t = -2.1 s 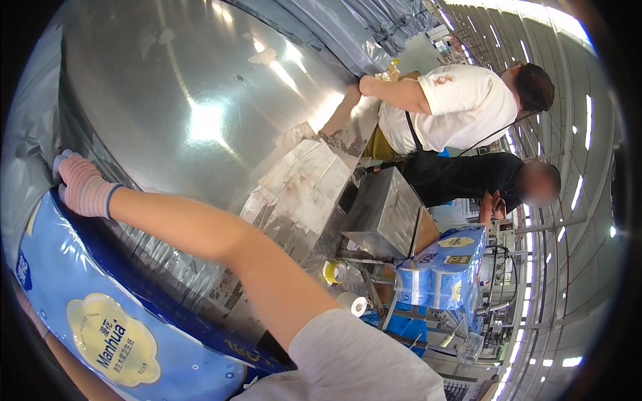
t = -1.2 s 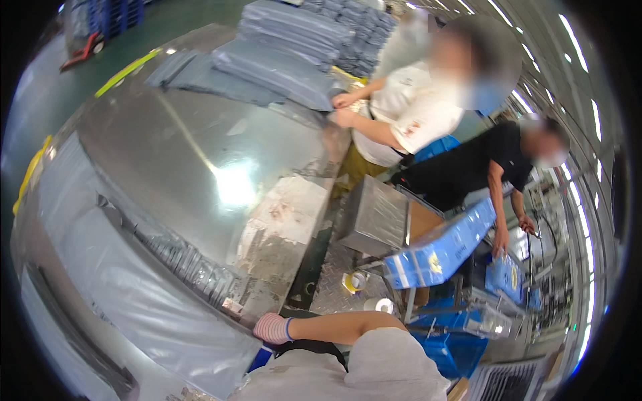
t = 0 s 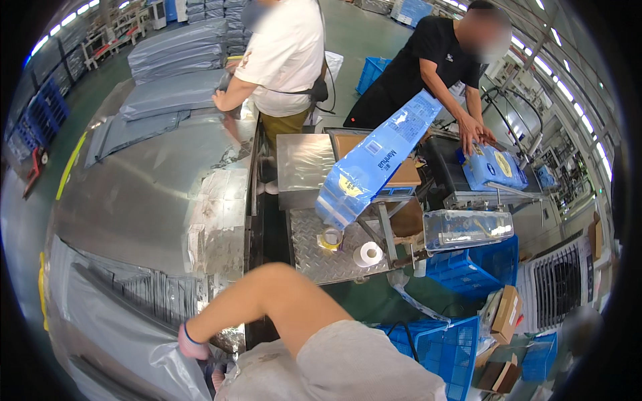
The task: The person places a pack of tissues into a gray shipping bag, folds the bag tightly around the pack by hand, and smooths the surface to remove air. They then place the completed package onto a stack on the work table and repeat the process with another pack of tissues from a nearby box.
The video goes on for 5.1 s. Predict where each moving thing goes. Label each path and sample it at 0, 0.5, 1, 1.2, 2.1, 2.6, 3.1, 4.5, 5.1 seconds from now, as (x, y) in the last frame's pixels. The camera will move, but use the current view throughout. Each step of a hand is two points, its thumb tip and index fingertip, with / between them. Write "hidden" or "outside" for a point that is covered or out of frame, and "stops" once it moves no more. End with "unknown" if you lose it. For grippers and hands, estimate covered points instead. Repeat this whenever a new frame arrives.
gray shipping bag: (110, 336) (126, 331) (121, 301) (121, 301) (121, 301) (155, 355) (172, 353) (167, 347) (155, 345)
left hand: (230, 358)/(231, 355) (231, 336)/(232, 335) (231, 293)/(228, 289) (252, 281)/(249, 275) (243, 309)/(241, 306) (232, 347)/(229, 346) (245, 348)/(242, 344) outside outside
right hand: (207, 354)/(203, 347) (329, 179)/(326, 160) (345, 206)/(336, 195) (336, 180)/(327, 162) (194, 313)/(186, 297) (247, 329)/(244, 326) (241, 311)/(239, 314) (235, 296)/(238, 299) (234, 294)/(238, 296)

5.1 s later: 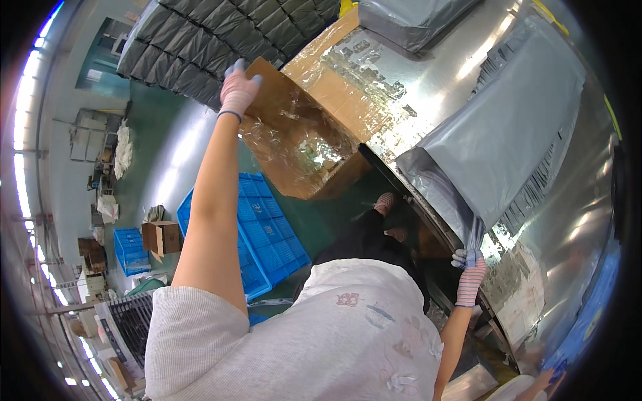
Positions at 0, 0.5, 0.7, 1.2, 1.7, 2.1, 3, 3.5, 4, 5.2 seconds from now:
gray shipping bag: (502, 125) (517, 159) (511, 161) (509, 154) (520, 139) (528, 118) outside outside outside outside
left hand: (255, 76)/(241, 60) (476, 181)/(496, 140) (471, 204)/(499, 183) (415, 198)/(411, 187) (457, 137)/(460, 135) (479, 141)/(466, 136) outside outside outside (410, 96)/(411, 77)
right hand: (472, 249)/(466, 247) (470, 267)/(465, 266) (465, 271)/(461, 271) (507, 250)/(504, 250) (516, 230)/(513, 225) (523, 217)/(513, 211) outside/(446, 7) (402, 8)/(421, 33) (402, 6)/(430, 29) (479, 259)/(492, 274)

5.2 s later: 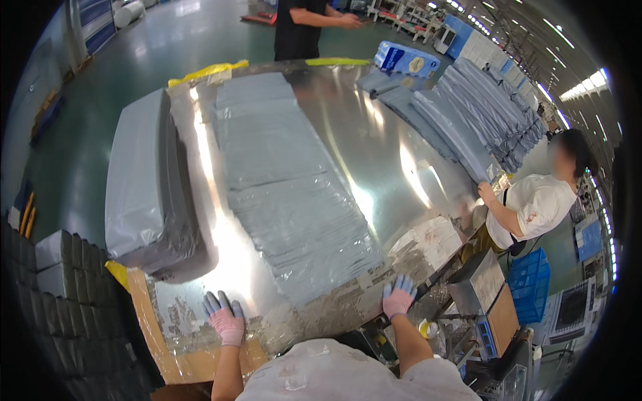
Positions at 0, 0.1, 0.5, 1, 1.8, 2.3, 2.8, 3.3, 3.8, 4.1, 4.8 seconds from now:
blue Manhua tissue pack: hidden hidden hidden hidden (552, 348) (552, 348) (552, 348) (552, 348) (552, 348) (525, 295) (484, 266)
left hand: (235, 305)/(218, 292) (235, 303)/(218, 291) (233, 303)/(216, 292) (232, 301)/(215, 290) (226, 299)/(211, 287) (269, 298)/(251, 287) unknown
right hand: (388, 287)/(402, 275) (390, 289)/(406, 279) (392, 277)/(410, 269) (395, 273)/(413, 268) unknown

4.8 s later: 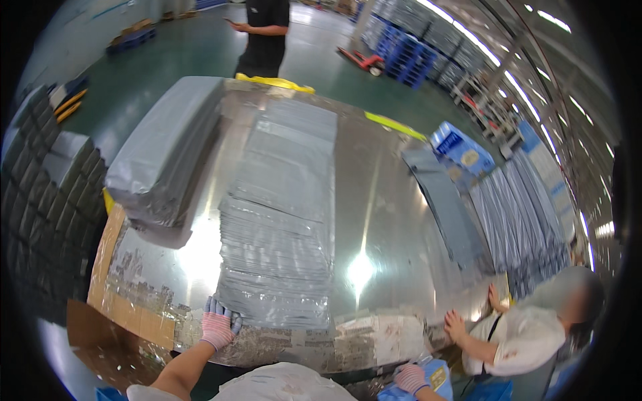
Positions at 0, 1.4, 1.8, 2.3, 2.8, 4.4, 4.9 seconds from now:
blue Manhua tissue pack: (421, 386) (381, 218) (357, 245) (330, 261) (322, 297) (158, 353) (245, 267)
left hand: (239, 321)/(228, 300) (234, 319)/(220, 298) (235, 317)/(222, 299) (261, 318)/(250, 308) (265, 334)/(264, 324) (229, 331)/(220, 307) (215, 268)/(218, 267)
right hand: (399, 375)/(400, 376) (353, 239)/(353, 240) (350, 289)/(351, 288) (331, 314)/(327, 317) (311, 340)/(310, 335) (293, 302)/(310, 293) (290, 276)/(295, 272)

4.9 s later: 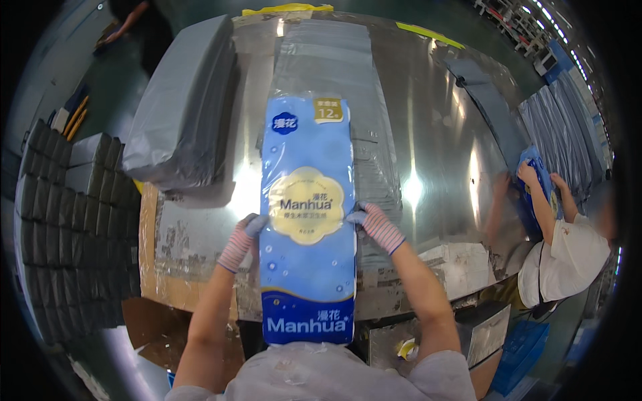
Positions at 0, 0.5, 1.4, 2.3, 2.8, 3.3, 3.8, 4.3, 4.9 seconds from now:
blue Manhua tissue pack: (307, 221) (312, 209) (298, 198) hidden hidden hidden hidden hidden hidden
gray shipping bag: (321, 60) (328, 64) (329, 66) (324, 221) (333, 239) (322, 256) (319, 272) (319, 262) (312, 267)
left hand: (266, 218)/(268, 215) (267, 144)/(264, 144) (265, 116)/(266, 111) (273, 304)/(274, 296) (274, 311)/(276, 306) (326, 315)/(328, 307) (360, 333)/(360, 327) (201, 347)/(198, 342) (335, 298)/(338, 270)
right hand: (351, 210)/(355, 204) (365, 113)/(365, 114) (362, 120)/(364, 120) (336, 339)/(335, 334) (353, 320)/(348, 319) (364, 315)/(365, 306) (366, 325)/(363, 315) (368, 318)/(380, 306) (372, 311)/(368, 308)

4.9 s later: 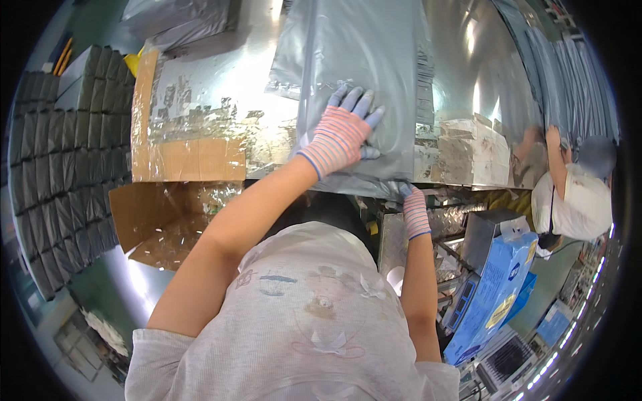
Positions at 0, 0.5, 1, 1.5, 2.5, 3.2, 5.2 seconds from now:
gray shipping bag: (361, 80) (360, 68) (364, 54) (357, 53) (358, 57) (360, 66) outside
left hand: (374, 143)/(381, 105) (304, 148)/(293, 109) (249, 124)/(242, 119) (246, 142)/(244, 137) (275, 174)/(285, 183) (302, 104)/(300, 100) (148, 43)/(138, 36)
right hand: (402, 181)/(397, 179) (427, 143)/(412, 146) (395, 113)/(417, 106) (394, 113)/(417, 103) (395, 119)/(415, 107) (396, 132)/(407, 120) (371, 53)/(375, 55)

